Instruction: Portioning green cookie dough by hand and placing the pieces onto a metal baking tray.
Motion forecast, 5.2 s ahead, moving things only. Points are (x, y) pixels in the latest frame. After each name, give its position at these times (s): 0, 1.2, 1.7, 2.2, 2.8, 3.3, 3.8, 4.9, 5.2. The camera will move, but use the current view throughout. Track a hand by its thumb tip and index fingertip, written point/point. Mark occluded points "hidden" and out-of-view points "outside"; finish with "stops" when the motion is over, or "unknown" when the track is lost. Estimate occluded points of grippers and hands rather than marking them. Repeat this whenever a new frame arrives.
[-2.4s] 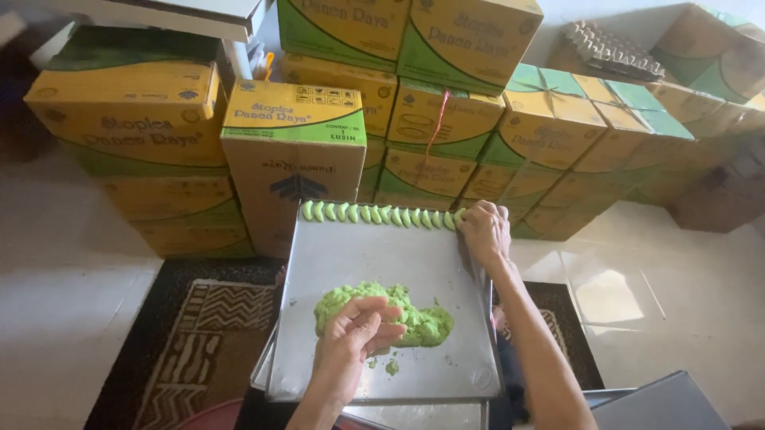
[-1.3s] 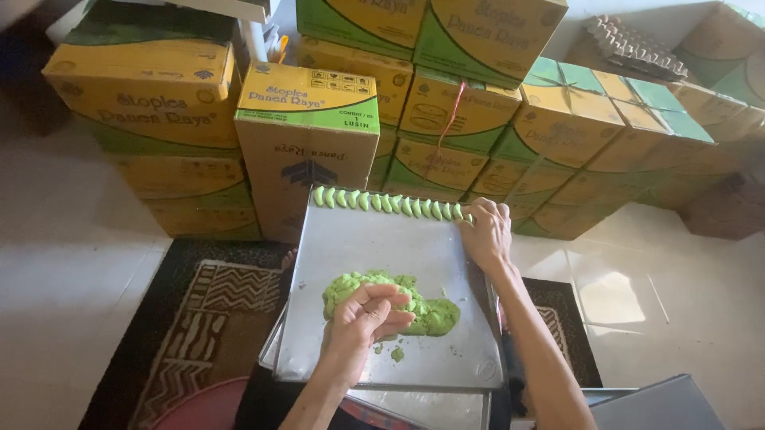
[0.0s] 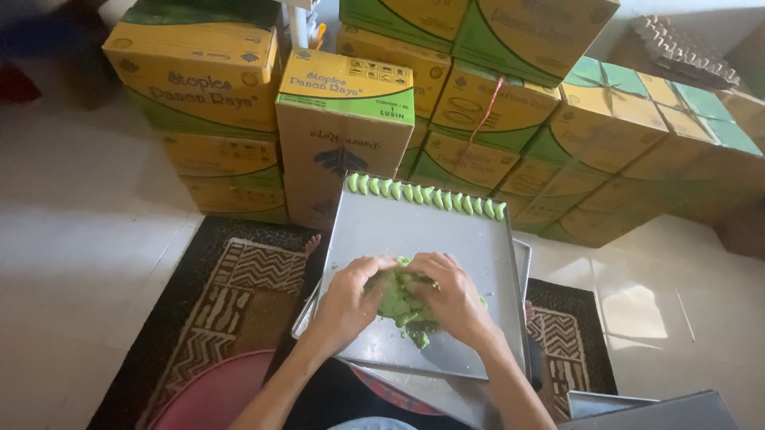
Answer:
green dough mound: (403, 295) (416, 299) stops
green dough crescent: hidden (409, 264) (422, 272) (425, 271) (427, 274) (434, 281) (436, 283) (432, 287) (430, 286)
left hand: (386, 283)/(402, 263) (417, 269)/(417, 250) (424, 274)/(425, 255) (432, 279)/(436, 256) (429, 275)/(432, 255) (431, 274)/(437, 264) (437, 279)/(444, 276) (434, 289)/(437, 278) (433, 287)/(433, 282)
right hand: (410, 285)/(405, 272) (420, 285)/(415, 269) (422, 299)/(428, 260) (438, 285)/(429, 271) (428, 295)/(431, 264) (435, 287)/(430, 272) (438, 288)/(431, 278) (430, 303)/(433, 269) (433, 297)/(432, 277)

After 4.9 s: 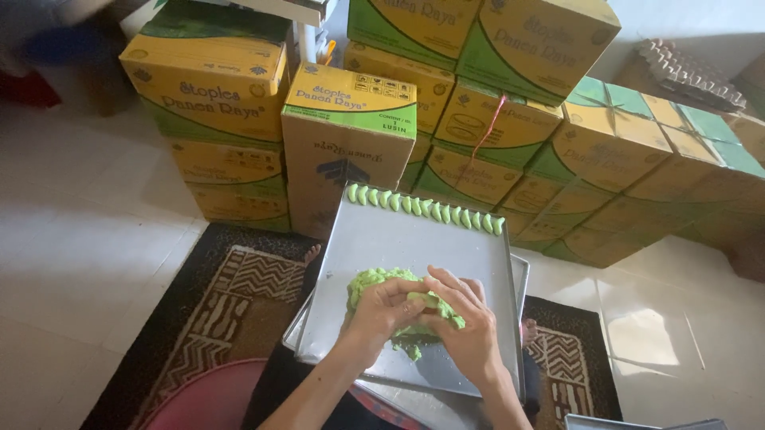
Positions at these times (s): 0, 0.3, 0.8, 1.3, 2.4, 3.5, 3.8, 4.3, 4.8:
left hand: (425, 300)/(429, 290) (425, 298)/(424, 294) (416, 290)/(434, 291) (420, 297)/(434, 293) (420, 301)/(431, 287) (418, 297)/(414, 286) (403, 288)/(411, 282) (414, 298)/(432, 287) (414, 297)/(428, 287)
right hand: (421, 315)/(424, 281) (424, 309)/(422, 288) (422, 310)/(420, 284) (424, 311)/(421, 285) (435, 301)/(425, 288) (434, 303)/(433, 294) (447, 304)/(436, 297) (432, 302)/(428, 293) (432, 306)/(432, 285)

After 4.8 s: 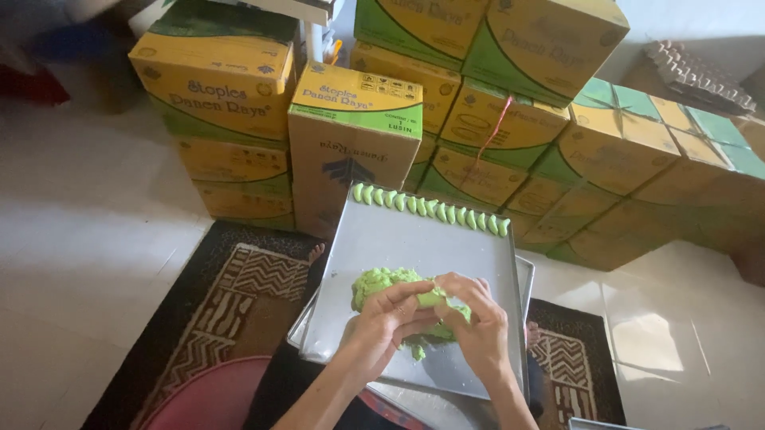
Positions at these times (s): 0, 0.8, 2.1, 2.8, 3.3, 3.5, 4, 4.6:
green dough crescent: (428, 299) (431, 300) (428, 304) (420, 292) (417, 292) (405, 286) (369, 209) (348, 205)
left hand: (420, 297)/(434, 287) (426, 303)/(439, 291) (415, 297)/(434, 293) (407, 293)/(421, 277) (406, 294)/(420, 281) (397, 286)/(411, 273) (386, 294)/(405, 282) (383, 292)/(396, 284)
right hand: (437, 306)/(437, 285) (431, 311)/(424, 305) (429, 308)/(419, 295) (422, 293)/(417, 282) (414, 296)/(408, 284) (417, 289)/(406, 279) (377, 206)/(370, 207) (351, 199)/(347, 201)

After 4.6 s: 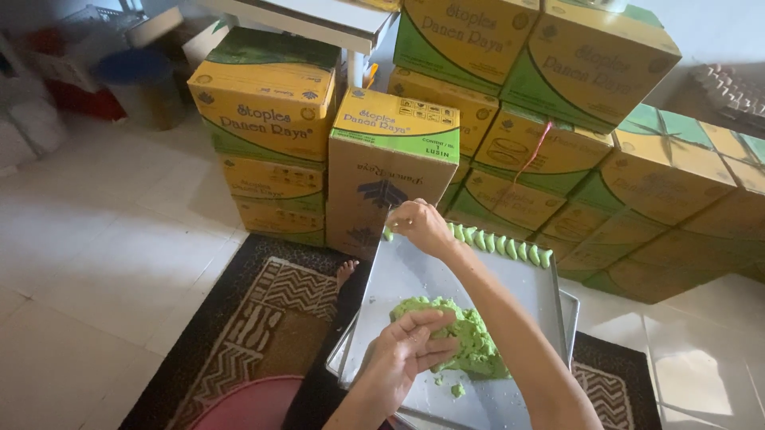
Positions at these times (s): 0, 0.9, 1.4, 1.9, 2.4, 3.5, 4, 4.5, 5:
small green dough portion: hidden hidden hidden hidden hidden (480, 317) (469, 329) (471, 335) (463, 334)
left hand: (427, 325)/(440, 317) (428, 328)/(440, 317) (430, 324)/(448, 318) (434, 328)/(446, 321) (435, 330)/(446, 323) (436, 334)/(450, 322) (469, 334)/(471, 330) (458, 328)/(459, 322) (463, 337)/(465, 330)
right hand: (392, 225)/(387, 227) (404, 218)/(386, 229) (430, 252)/(421, 247) (475, 346)/(469, 319) (481, 330)/(471, 325) (486, 311)/(472, 307) (469, 332)/(461, 331) (465, 351)/(470, 317) (470, 342)/(464, 332)

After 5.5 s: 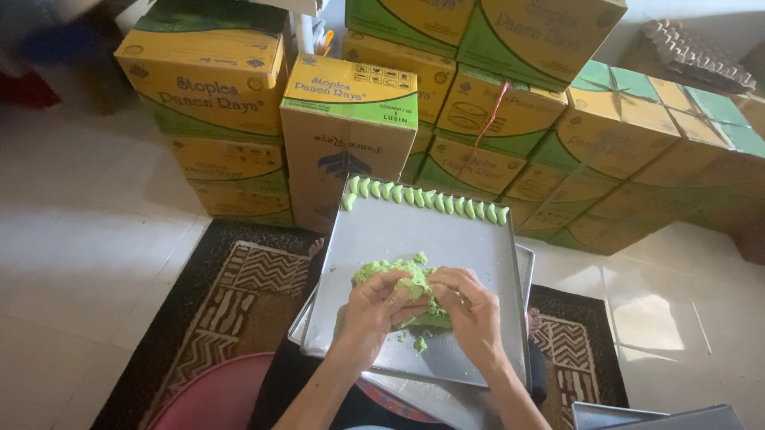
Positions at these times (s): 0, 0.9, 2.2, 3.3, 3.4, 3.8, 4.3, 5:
small green dough portion: (414, 287) (417, 293) (415, 286) (427, 297) (430, 299) (429, 302) stops
left hand: (410, 290)/(413, 277) (408, 283)/(411, 296) (412, 290)/(422, 271) (419, 302)/(424, 294) (420, 300)/(427, 297) (420, 291)/(422, 310) (422, 293)/(435, 285) (419, 294)/(431, 303)
right hand: (436, 289)/(427, 280) (422, 299)/(413, 286) (425, 294)/(414, 286) (424, 305)/(422, 292) (423, 308)/(420, 282) (420, 306)/(415, 290) (431, 300)/(421, 301) (426, 305)/(417, 295)

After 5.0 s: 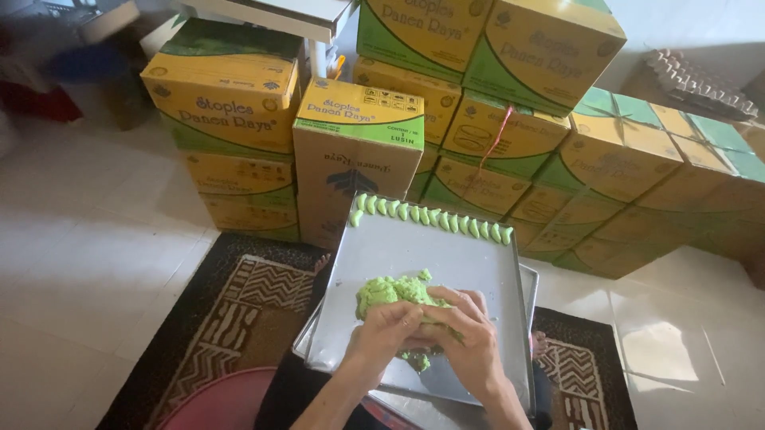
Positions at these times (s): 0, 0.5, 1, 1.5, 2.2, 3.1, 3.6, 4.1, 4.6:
small green dough portion: (428, 318) (429, 317) (429, 312) (416, 312) (408, 309) (427, 317) stops
left hand: (423, 310)/(435, 320) (422, 305)/(437, 318) (424, 313)/(441, 310) (425, 316)/(431, 307) (418, 307)/(422, 305) (424, 308)/(443, 319) stops
right hand: (430, 322)/(422, 311) (429, 322)/(425, 311) (443, 314)/(431, 306) (431, 321)/(425, 308) (446, 315)/(442, 305) (436, 318)/(425, 307) (435, 317)/(425, 316) (438, 316)/(426, 309) (441, 315)/(427, 309)

